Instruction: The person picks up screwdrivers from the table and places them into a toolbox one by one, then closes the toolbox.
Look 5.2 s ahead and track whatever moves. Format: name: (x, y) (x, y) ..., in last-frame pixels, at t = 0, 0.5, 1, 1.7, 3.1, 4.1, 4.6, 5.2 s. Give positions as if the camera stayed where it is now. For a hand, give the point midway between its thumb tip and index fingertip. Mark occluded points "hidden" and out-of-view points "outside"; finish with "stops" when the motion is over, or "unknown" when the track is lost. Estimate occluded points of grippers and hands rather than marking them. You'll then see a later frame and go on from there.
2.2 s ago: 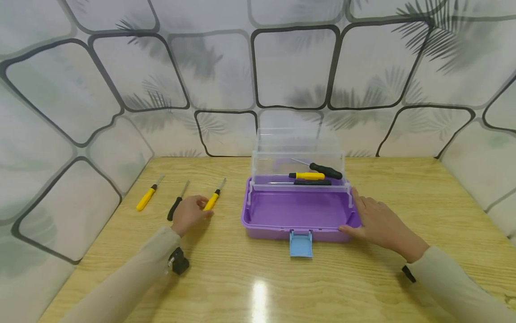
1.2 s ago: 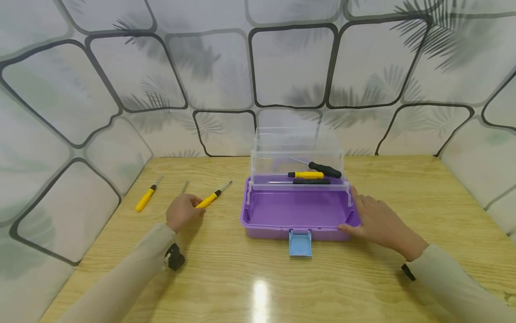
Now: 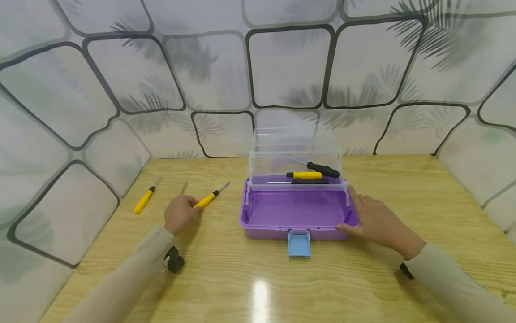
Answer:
yellow-handled screwdriver: (211, 196) (209, 195) (207, 189) (210, 180) (226, 173) (234, 173) (237, 175) (239, 177)
left hand: (201, 207) (200, 205) (197, 199) (200, 191) (213, 184) (221, 182) (224, 183) (226, 184)

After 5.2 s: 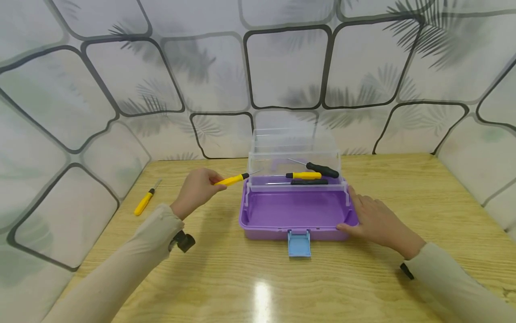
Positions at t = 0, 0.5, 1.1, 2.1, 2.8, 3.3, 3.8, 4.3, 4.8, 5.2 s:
yellow-handled screwdriver: (239, 178) (243, 175) (252, 170) (263, 166) (269, 166) (270, 167) stops
left hand: (225, 185) (231, 183) (240, 177) (253, 174) (258, 175) (257, 177) (259, 179) stops

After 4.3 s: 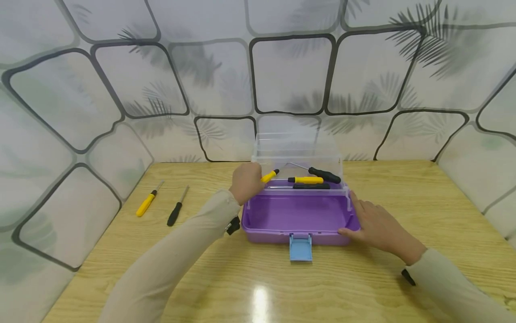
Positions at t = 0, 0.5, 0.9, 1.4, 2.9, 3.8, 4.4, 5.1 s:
left hand: (261, 183) (262, 185) (263, 184) (263, 184) (239, 182) (192, 185) (181, 193) (179, 205)

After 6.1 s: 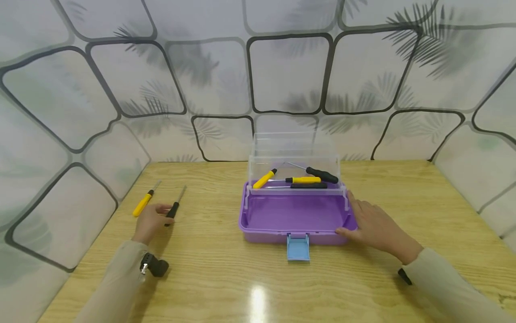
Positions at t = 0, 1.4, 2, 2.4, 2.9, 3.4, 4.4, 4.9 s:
black-handled screwdriver: (176, 205) (176, 204) (175, 204) (177, 198) (186, 191) (191, 186) (208, 180) (221, 176)
left hand: (173, 214) (167, 215) (166, 214) (170, 208) (178, 200) (182, 196) (198, 189) (211, 185)

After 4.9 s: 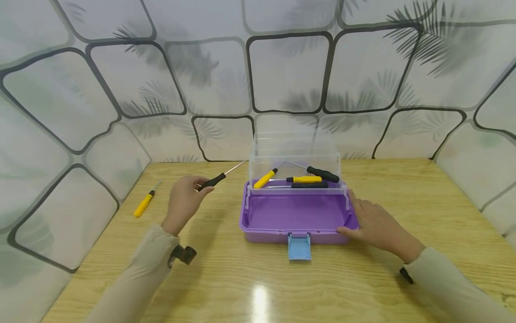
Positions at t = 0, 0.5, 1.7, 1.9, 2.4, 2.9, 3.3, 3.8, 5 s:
black-handled screwdriver: (221, 177) (239, 175) (270, 168) (274, 167) stops
left hand: (212, 185) (229, 181) (259, 174) (262, 172) (268, 170) (270, 171) (270, 170) (268, 171) (262, 170)

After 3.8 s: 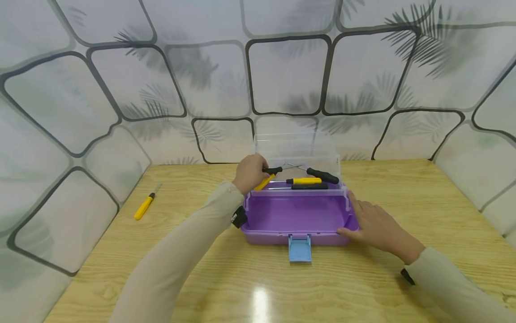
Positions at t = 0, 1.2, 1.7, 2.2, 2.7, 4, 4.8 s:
left hand: (268, 173) (262, 172) (257, 171) (251, 170) (209, 163) (149, 193) (145, 205)

